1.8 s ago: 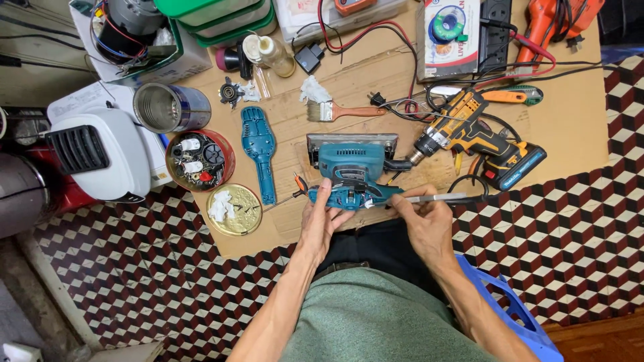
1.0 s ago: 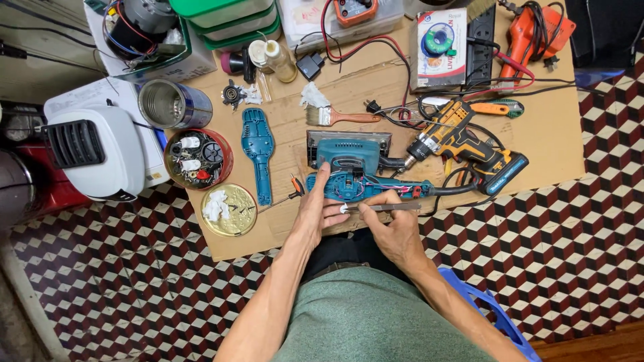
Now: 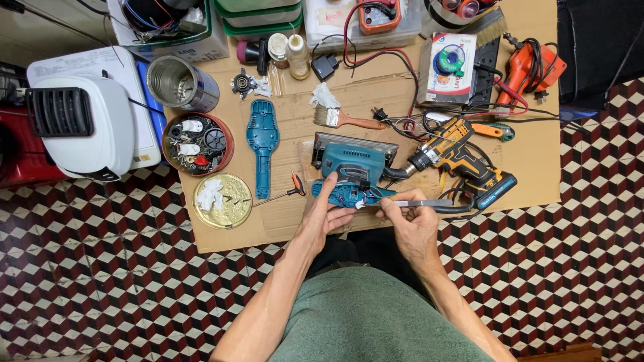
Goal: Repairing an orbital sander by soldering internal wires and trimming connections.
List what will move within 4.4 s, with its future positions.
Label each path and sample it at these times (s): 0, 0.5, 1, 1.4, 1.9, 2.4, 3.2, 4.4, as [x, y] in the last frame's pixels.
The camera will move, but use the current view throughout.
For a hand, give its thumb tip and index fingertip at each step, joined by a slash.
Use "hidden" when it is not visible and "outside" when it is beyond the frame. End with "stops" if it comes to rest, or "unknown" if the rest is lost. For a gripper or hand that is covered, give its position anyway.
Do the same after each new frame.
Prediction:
teal orbital sander: [352, 173] [354, 188] [356, 189] [356, 183] [354, 178] [350, 174] [346, 176] [345, 167]
metal tweezers: [413, 203] [431, 196] [436, 184] [430, 171] [423, 163] [402, 161] [390, 163] [392, 177]
small white tissue wad: [359, 204] [376, 211] [394, 212] [386, 203] [380, 196] [364, 195] [358, 198] [351, 196]
left hand: [331, 176]/[340, 187] [325, 200]/[330, 199] [327, 206]/[328, 199] [341, 218]/[330, 199] [355, 210]/[316, 202] [359, 202]/[343, 198] [370, 202]/[355, 196] [358, 196]/[352, 196]
right hand: [385, 202]/[389, 203] [403, 200]/[410, 200] [416, 195]/[421, 192] [408, 184]/[413, 181] [402, 177]/[408, 172] [381, 177]/[389, 171] [370, 179]/[378, 174] [372, 187]/[376, 178]

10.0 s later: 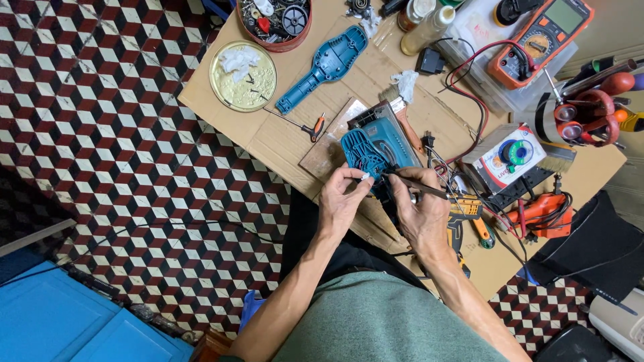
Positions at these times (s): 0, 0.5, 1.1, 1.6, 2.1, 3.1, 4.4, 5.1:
teal orbital sander: [379, 151] [380, 151] [379, 158] [387, 162] [387, 160] [382, 151] stops
metal tweezers: [417, 185] [408, 190] [506, 183] [428, 182] [431, 168] stops
corded soldering iron: hidden hidden hidden hidden [460, 181] [410, 184] [408, 178] [409, 179]
right hand: [392, 179]/[404, 175] [386, 182]/[397, 176] [504, 179]/[501, 179] [431, 196]/[436, 191] [465, 197]/[468, 195] [400, 182]/[401, 180] [393, 176]/[396, 173] [398, 177]/[400, 173]

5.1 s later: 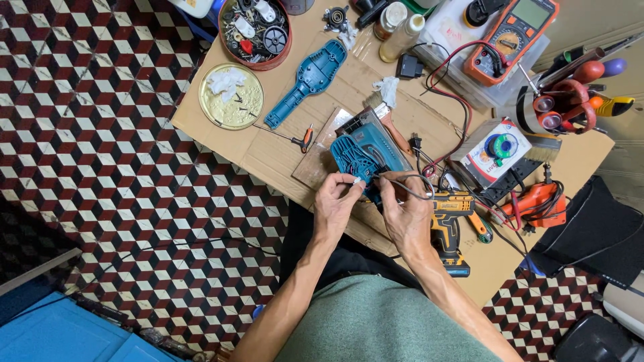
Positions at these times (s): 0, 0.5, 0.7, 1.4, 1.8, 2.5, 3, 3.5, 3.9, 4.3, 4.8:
corded soldering iron: [395, 181] [394, 181] [394, 181] [395, 182] [393, 183] [398, 181] [392, 182] [396, 183] [457, 175] hidden hidden
right hand: [384, 180]/[386, 176] [381, 180]/[383, 176] [382, 178]/[384, 175] [383, 180]/[385, 176] [379, 181]/[381, 177] [386, 180]/[389, 179] [378, 180]/[380, 177] [386, 180]/[389, 178] [463, 178]/[468, 176] [419, 190]/[419, 186] [414, 177]/[409, 192]

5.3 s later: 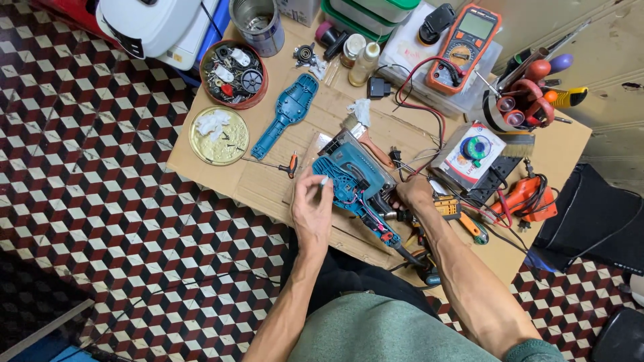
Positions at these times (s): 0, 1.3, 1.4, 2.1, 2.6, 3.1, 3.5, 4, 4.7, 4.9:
metal tweezers: [401, 177] [410, 190] [408, 188] [379, 192] [378, 185] [378, 188] [378, 185] [376, 175] [382, 174] [384, 173]
small white tissue wad: [324, 181] [326, 148] stops
left hand: [330, 182]/[322, 177] [330, 151]/[323, 147] stops
right hand: [400, 187]/[394, 196] [404, 188]/[408, 186] [402, 189]/[405, 189] [356, 188]/[361, 180] [355, 185]/[361, 177] [355, 185]/[359, 180] [354, 179]/[358, 174] [357, 179]/[362, 170] [360, 178]/[364, 174] [362, 177]/[365, 173]

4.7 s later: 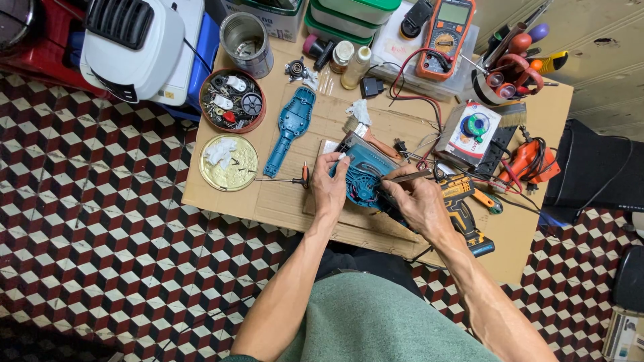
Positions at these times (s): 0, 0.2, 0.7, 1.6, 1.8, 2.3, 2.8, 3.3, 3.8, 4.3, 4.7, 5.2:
metal tweezers: [406, 177] [409, 177] [410, 177] [400, 176] [401, 176] [405, 181] [395, 184] [406, 188] [407, 198] [409, 200] [404, 203] [404, 200]

